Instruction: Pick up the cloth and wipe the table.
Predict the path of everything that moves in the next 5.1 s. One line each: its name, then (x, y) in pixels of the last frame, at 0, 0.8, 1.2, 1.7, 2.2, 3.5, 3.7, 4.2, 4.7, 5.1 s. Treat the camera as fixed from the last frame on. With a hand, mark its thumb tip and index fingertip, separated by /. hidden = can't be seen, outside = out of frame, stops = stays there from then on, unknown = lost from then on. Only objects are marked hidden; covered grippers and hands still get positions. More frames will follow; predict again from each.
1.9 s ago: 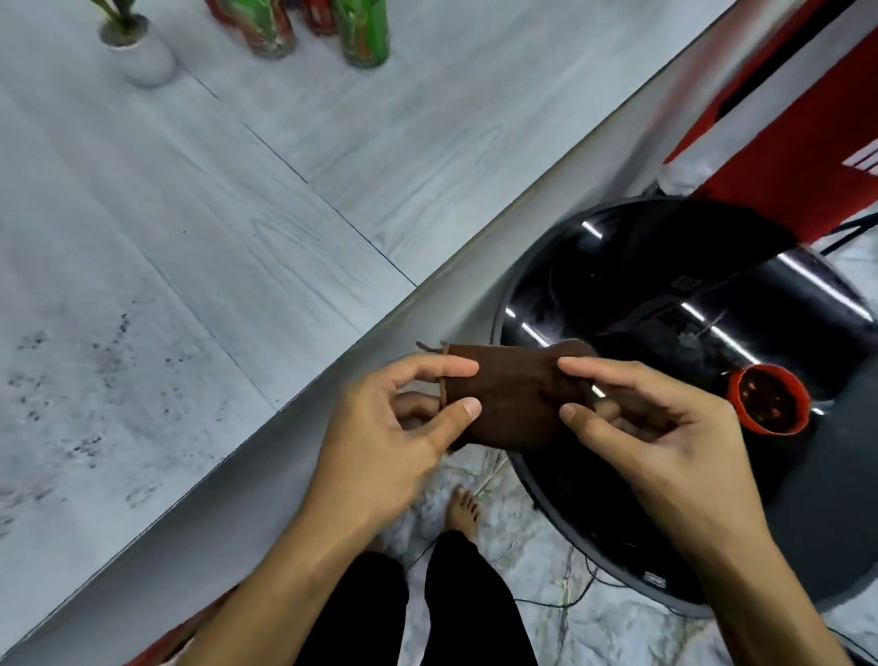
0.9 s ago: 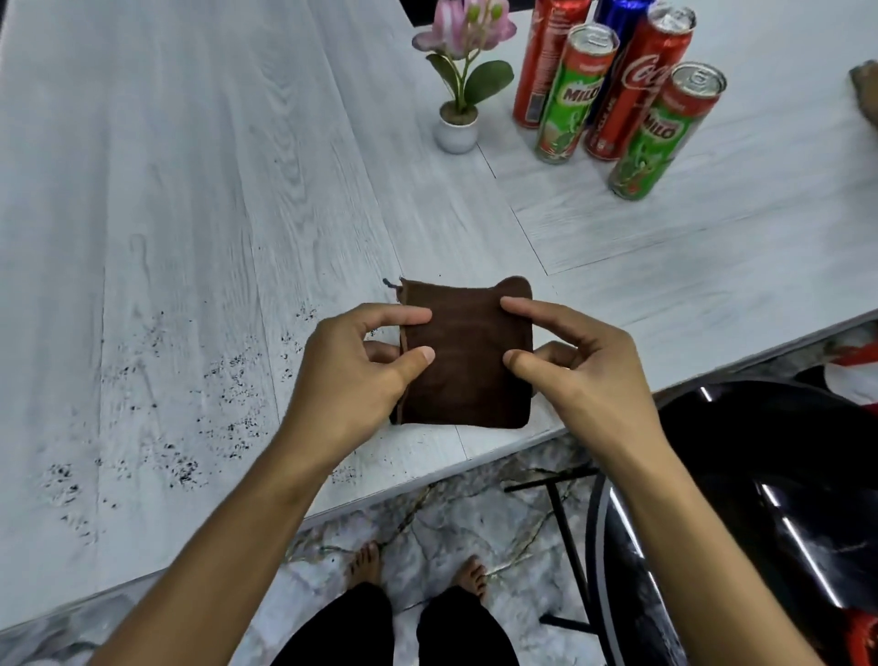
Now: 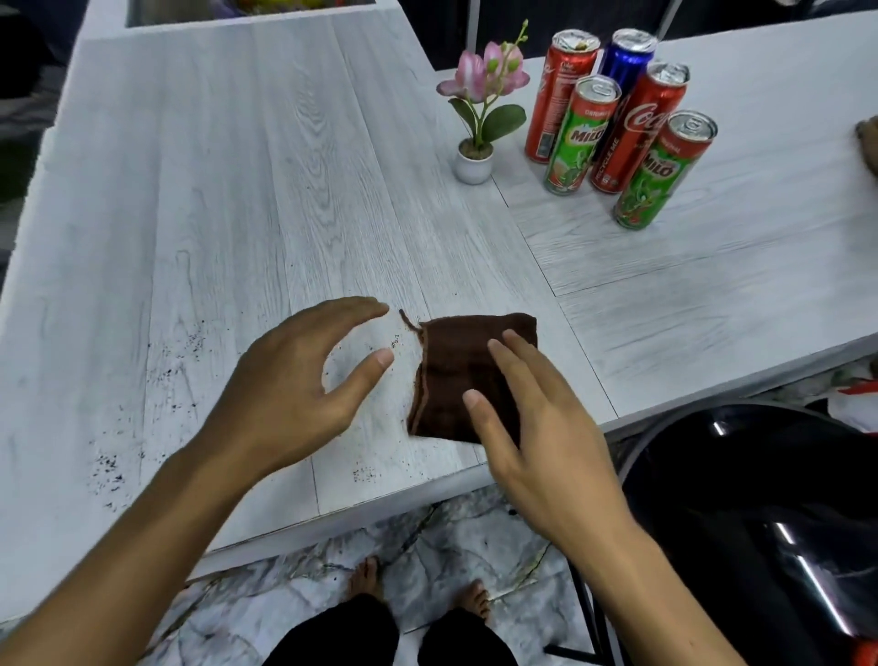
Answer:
brown cloth: (473, 378) (458, 365) (474, 369) (426, 321) (355, 412) (298, 364) (279, 412) (401, 416) (348, 351) (234, 361)
left hand: (389, 352)/(387, 304) (328, 282)/(361, 239) (333, 265)/(365, 228) (329, 259)/(364, 228) (319, 263)/(355, 232) (282, 270)/(316, 238) (279, 272)/(313, 240) (275, 274)/(307, 240) (262, 261)/(292, 229) (236, 261)/(271, 236)
right hand: (473, 394)/(491, 340) (426, 345)/(468, 312) (437, 347)/(479, 314) (386, 304)/(413, 268) (315, 409)/(339, 361) (251, 357)/(280, 315) (231, 412)/(256, 363) (365, 405)/(410, 360) (305, 327)/(342, 290) (187, 349)/(213, 311)

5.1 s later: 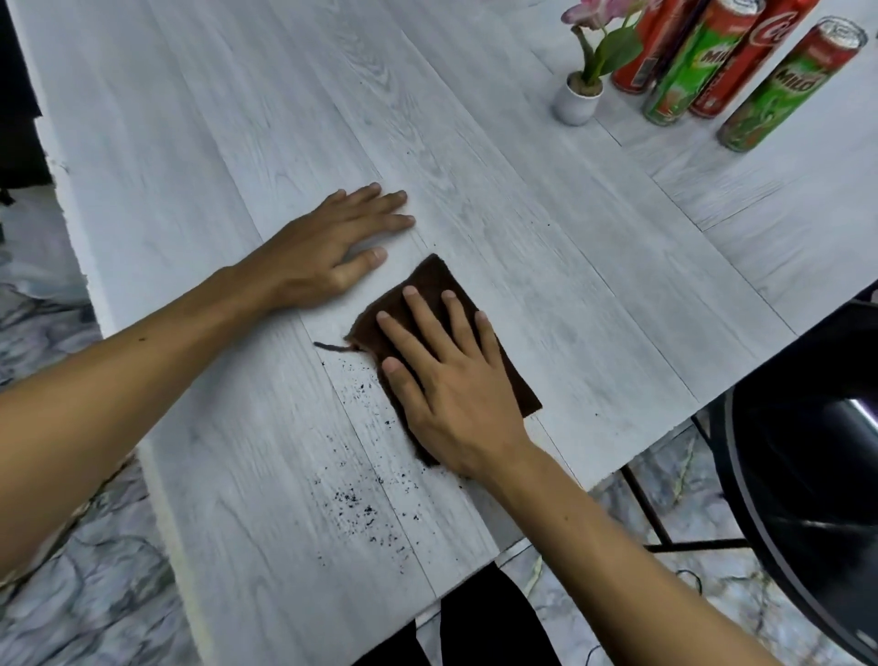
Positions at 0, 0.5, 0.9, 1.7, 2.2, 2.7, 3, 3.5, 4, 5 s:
brown cloth: (439, 360) (494, 468) (583, 410) (366, 415) (430, 501) (529, 417) (396, 421) (310, 579) (501, 506) (347, 550)
left hand: (382, 249)/(411, 214) (377, 264)/(404, 232) (363, 273)/(393, 243) (328, 283)/(357, 255) (334, 338)/(354, 280) (318, 349)/(340, 296) (300, 329)/(322, 288) (307, 361)/(326, 311) (322, 402)/(335, 347) (317, 361)/(337, 320)
right hand: (393, 357)/(388, 310) (454, 494)/(446, 432) (546, 396)/(563, 340) (322, 419)/(311, 367) (378, 524)/(374, 454) (479, 396)/(502, 340) (328, 425)/(348, 358) (258, 640)/(238, 576) (480, 548)/(465, 475) (282, 598)/(265, 527)

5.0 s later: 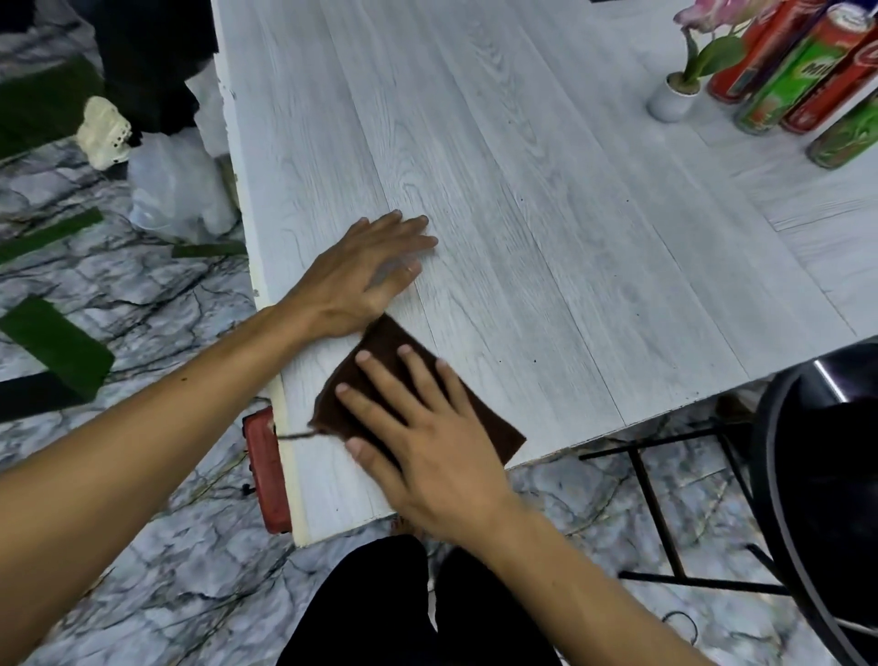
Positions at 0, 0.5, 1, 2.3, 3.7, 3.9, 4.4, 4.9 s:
brown cloth: (413, 419) (503, 425) (653, 366) (624, 234) (709, 253) (746, 276) (780, 322) (811, 325)
left hand: (415, 263)/(433, 239) (435, 302)/(448, 249) (462, 290)/(465, 239) (477, 262)/(475, 211) (541, 271)/(538, 220) (552, 277)/(548, 227) (628, 313)/(613, 253) (780, 319)/(748, 274)
right hand: (358, 438)/(350, 386) (474, 458)/(460, 404) (618, 376)/(631, 329) (577, 235)/(566, 202) (654, 249)/(646, 218) (689, 266)/(689, 234) (745, 317)/(749, 285) (835, 311)/(822, 274)

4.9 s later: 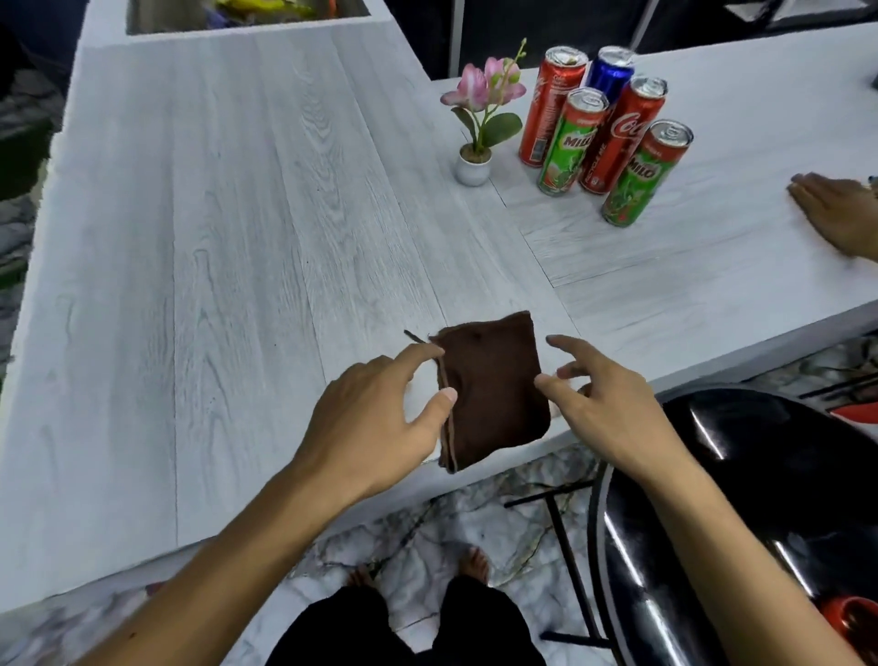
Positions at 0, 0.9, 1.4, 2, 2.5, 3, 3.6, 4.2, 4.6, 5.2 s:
brown cloth: (491, 389) (496, 391) (494, 398) (503, 401) (509, 404) (524, 425) (607, 505) (731, 618) (731, 647) (685, 629)
left hand: (451, 384)/(444, 338) (477, 403)/(471, 376) (483, 400)/(472, 384) (489, 421)/(477, 396) (495, 421)/(482, 398) (502, 442)/(491, 417) (582, 490)/(584, 460) (741, 595)/(749, 571) (753, 625)/(760, 609) (705, 607)/(715, 595)
right hand: (538, 371)/(546, 334) (535, 396)/(519, 366) (533, 370)/(525, 375) (536, 395)/(537, 384) (544, 413)/(549, 390) (565, 432)/(569, 411) (669, 527)/(682, 495) outside/(859, 655) outside outside/(773, 661)

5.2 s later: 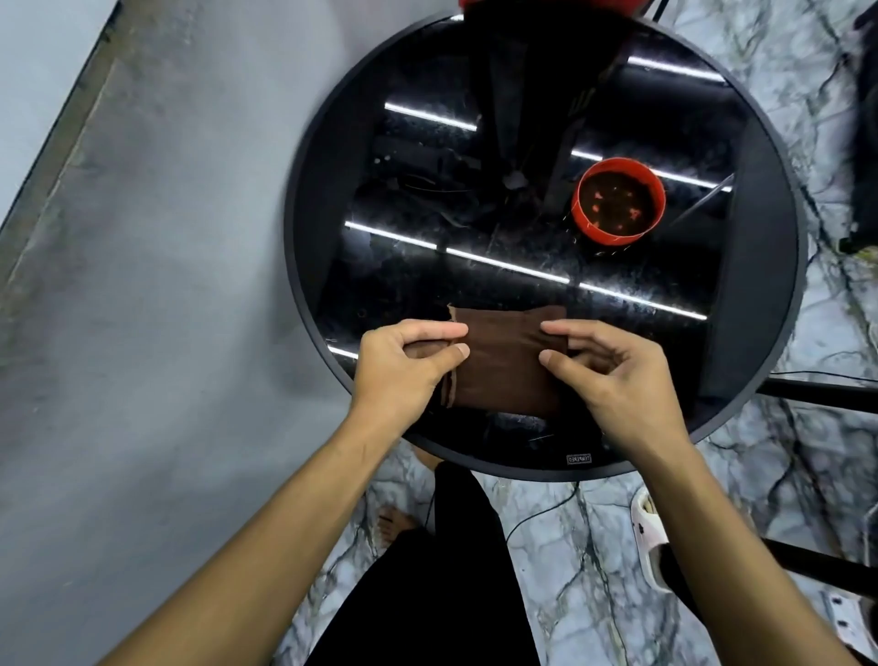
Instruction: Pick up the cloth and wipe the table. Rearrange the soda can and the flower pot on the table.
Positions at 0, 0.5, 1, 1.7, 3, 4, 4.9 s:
left hand: (466, 350)/(464, 328) (462, 349)/(463, 335) (487, 350)/(482, 294) (253, 366)/(246, 267) outside outside outside
right hand: (545, 357)/(546, 329) (556, 362)/(556, 344) (535, 361)/(548, 307) (338, 358)/(359, 247) outside outside outside

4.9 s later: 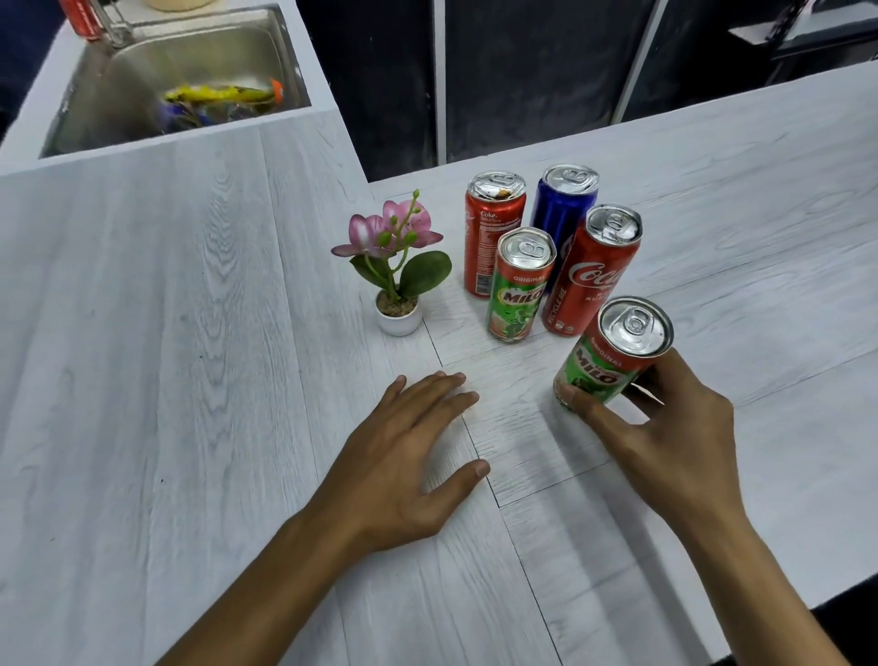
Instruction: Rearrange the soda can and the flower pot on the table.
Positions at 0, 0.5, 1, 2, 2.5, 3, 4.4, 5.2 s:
green Milo can: (610, 356) (484, 368) (270, 472) outside outside outside outside outside
left hand: (489, 462)/(478, 386) (380, 476)/(370, 390) (161, 578)/(164, 475) outside outside outside outside (291, 592)/(295, 485)
right hand: (563, 398)/(609, 343) (441, 427)/(487, 356) (229, 543)/(286, 454) outside outside outside outside/(49, 568) (345, 580)/(392, 485)

